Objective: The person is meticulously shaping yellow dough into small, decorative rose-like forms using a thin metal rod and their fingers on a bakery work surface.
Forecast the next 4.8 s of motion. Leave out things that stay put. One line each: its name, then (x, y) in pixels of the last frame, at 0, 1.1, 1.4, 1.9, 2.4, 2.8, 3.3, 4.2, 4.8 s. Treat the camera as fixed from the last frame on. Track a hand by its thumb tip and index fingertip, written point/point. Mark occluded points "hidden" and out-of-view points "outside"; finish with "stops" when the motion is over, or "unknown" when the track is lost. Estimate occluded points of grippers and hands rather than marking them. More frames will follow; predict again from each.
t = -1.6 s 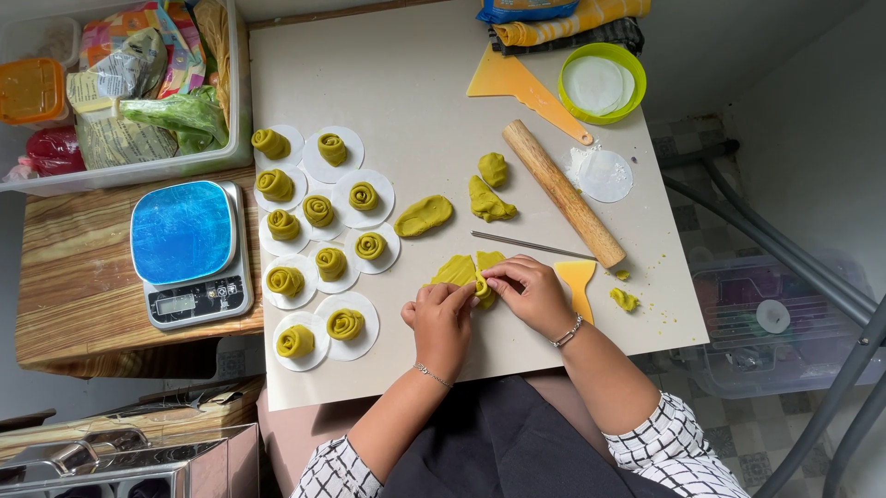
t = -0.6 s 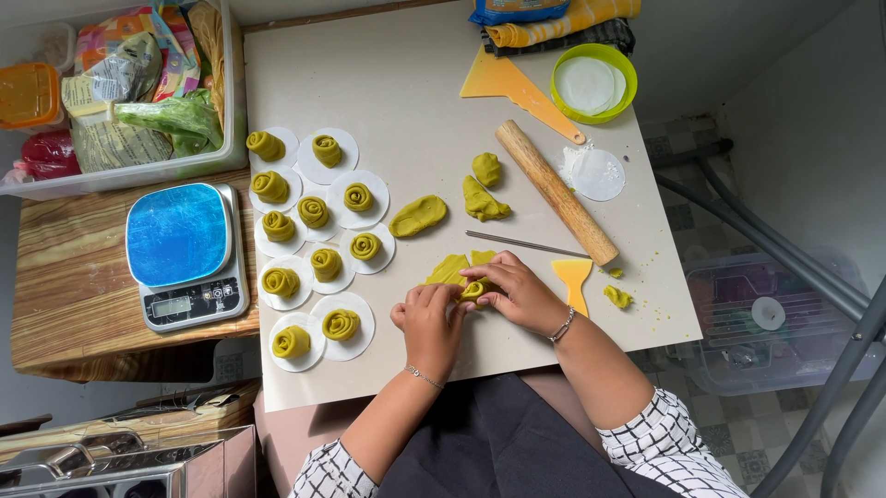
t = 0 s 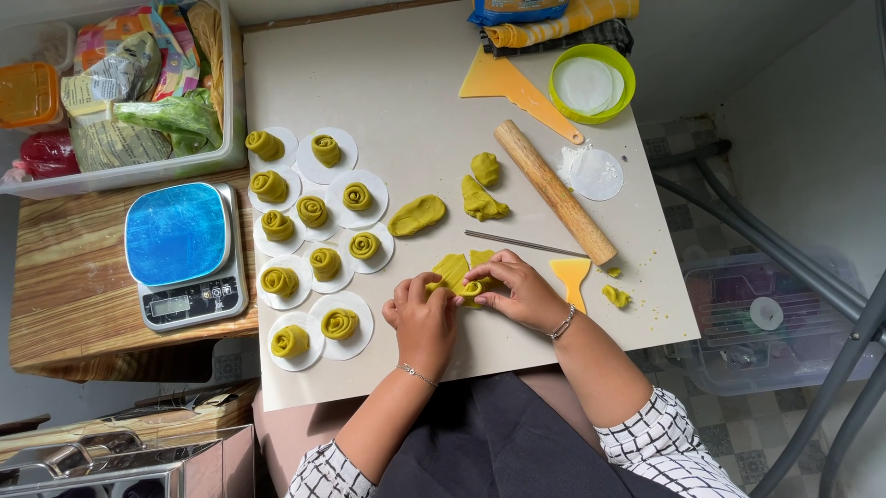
left hand: (458, 298)/(451, 300) (504, 357)/(468, 308) (507, 355)/(467, 304) (495, 350)/(458, 298) (492, 346)/(458, 295) (493, 344)/(460, 290) (487, 344)/(454, 290) (479, 332)/(450, 284) (466, 327)/(443, 287)
right hand: (475, 301)/(469, 280) (478, 299)/(469, 280) (478, 299)/(469, 280) (477, 301)/(470, 278) (477, 299)/(471, 280) (482, 292)/(473, 269) (485, 284)/(479, 272) stops

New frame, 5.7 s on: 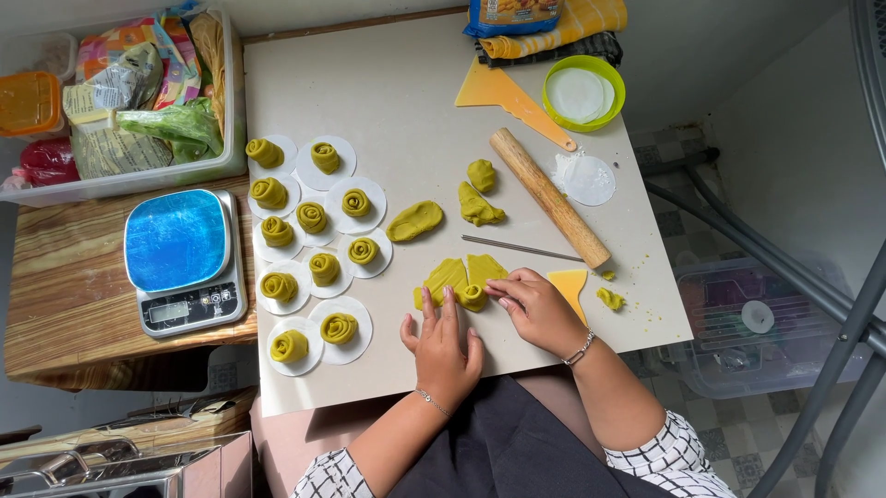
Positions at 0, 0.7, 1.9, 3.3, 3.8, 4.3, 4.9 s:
small yellow plastic scraper: (570, 290) (566, 309) (566, 288) (529, 285) (527, 278) (526, 271) (521, 273)
left hand: (469, 332)/(448, 290) (471, 334)/(453, 292) (475, 337)/(455, 288) (470, 317)/(465, 284) (473, 284)/(494, 272) (474, 287)/(494, 270) (480, 272)/(484, 250)
right hand: (505, 299)/(489, 287) (554, 294)/(556, 276) (590, 306)/(586, 289) (546, 295)/(542, 276) (537, 286)/(534, 268) (526, 277)/(520, 262) (529, 277)/(520, 263)

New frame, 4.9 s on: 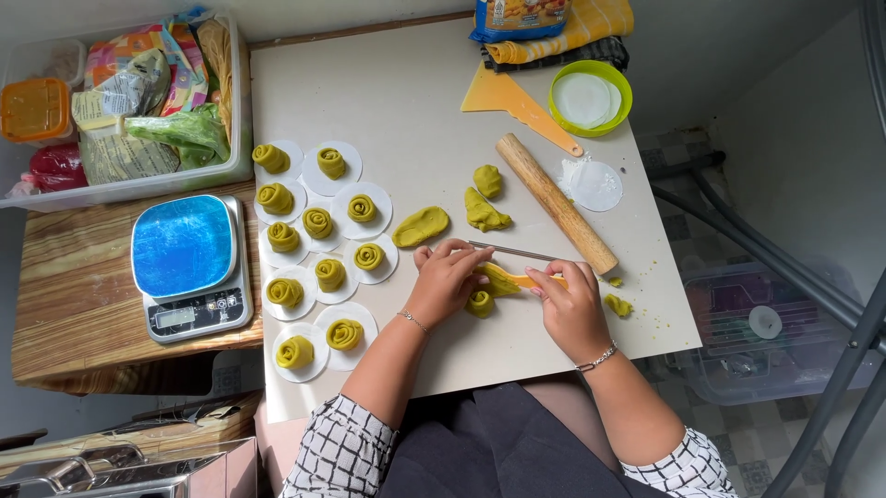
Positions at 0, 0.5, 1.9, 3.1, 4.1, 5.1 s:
small yellow plastic scraper: (530, 281) (558, 279) (569, 310) stops
small flat yellow dough piece: (497, 278) (496, 282) (488, 287) (488, 297) hidden hidden
left hand: (488, 279)/(492, 257) (485, 277)/(485, 274) (482, 275)/(488, 264) (474, 300)/(466, 286) (465, 312)/(462, 313) (476, 306)/(466, 306)
right hand: (537, 285)/(529, 270) (584, 293)/(580, 280) (500, 286)/(496, 280) (488, 310)/(497, 308) (485, 316)/(495, 317) (494, 329)/(487, 324)

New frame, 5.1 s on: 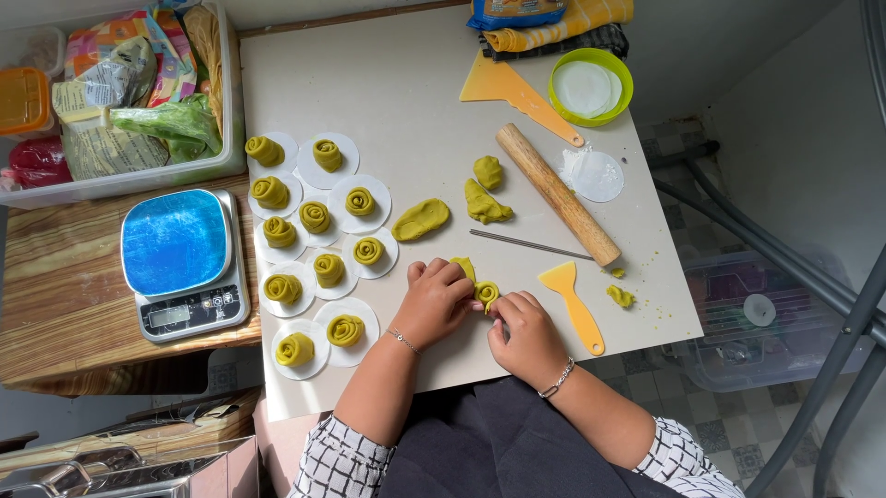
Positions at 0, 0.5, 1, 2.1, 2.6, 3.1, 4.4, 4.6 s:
left hand: (480, 300)/(470, 299) (479, 301)/(469, 300) (483, 301)/(468, 300) (482, 302)/(481, 283) stops
right hand: (499, 323)/(492, 318) (503, 323)/(489, 319) (503, 299)/(502, 283) (487, 305)/(492, 281) (486, 307)/(493, 281) stops

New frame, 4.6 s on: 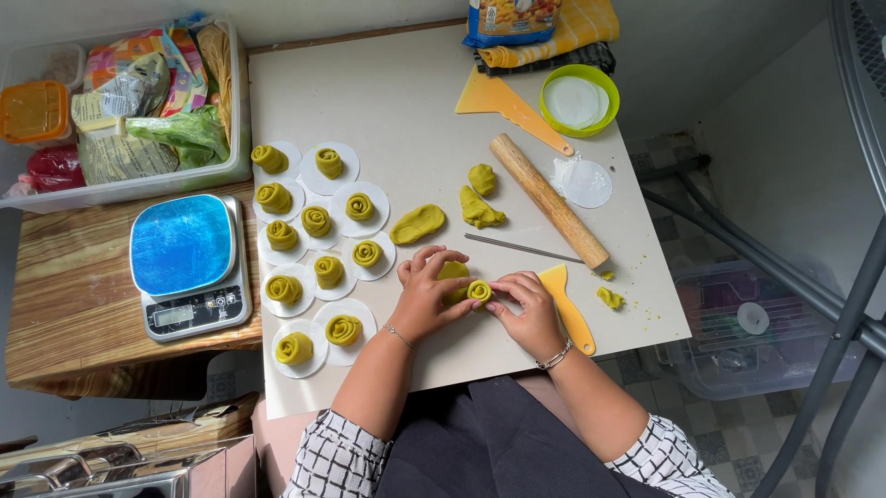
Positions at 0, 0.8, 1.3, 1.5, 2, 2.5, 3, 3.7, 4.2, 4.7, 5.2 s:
small yellow plastic scraper: (566, 304) (566, 304) (564, 305) (546, 304) (481, 254) (455, 245) (436, 254) (419, 282) (412, 306) (506, 249) (544, 266)
large flat yellow dough piece: (453, 277) (453, 277) (453, 277) (453, 277) (453, 277) (453, 277) (448, 286) (443, 293) (449, 289) stops
left hand: (478, 303)/(474, 284) (426, 268)/(428, 269) (451, 337)/(428, 302) (453, 338)/(426, 302) (450, 337)/(422, 303) (442, 338)/(418, 312) (441, 338)/(417, 311) (432, 333)/(410, 306) (438, 304)/(415, 273) (445, 296)/(419, 265) (450, 292)/(427, 262)
right hand: (485, 302)/(489, 287) (533, 296)/(531, 276) (571, 328)/(584, 308) (571, 306)/(572, 302) (501, 231)/(500, 229) (468, 219)/(470, 224) (438, 229)/(441, 234) (411, 255)/(416, 265) (415, 290)/(424, 288) (524, 233)/(526, 237) (508, 245)/(500, 234)

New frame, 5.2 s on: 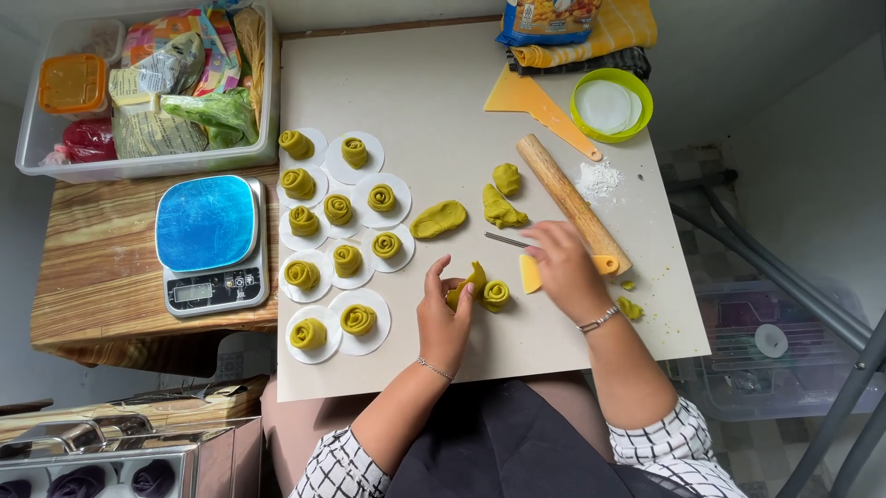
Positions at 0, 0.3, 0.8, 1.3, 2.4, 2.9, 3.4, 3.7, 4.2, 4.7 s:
large flat yellow dough piece: (469, 285) (469, 286) (475, 284) (480, 281) (486, 296) (486, 296) hidden hidden hidden hidden
left hand: (467, 289)/(445, 257) (465, 287)/(447, 259) (466, 283)/(457, 260) (470, 278)/(465, 263) (474, 302)/(478, 276) (478, 311)/(478, 311) (487, 326)/(490, 324) (492, 319)/(482, 323) (501, 306)/(486, 281) (488, 307)/(478, 289)
right hand: (529, 245)/(521, 233) (476, 264)/(462, 265) (480, 263)/(480, 267) (489, 261)/(484, 259) (508, 275)/(500, 278) (521, 283)/(509, 285) (538, 286)/(518, 290) (534, 290)/(515, 292) (505, 315)/(510, 287) (507, 310)/(511, 288)

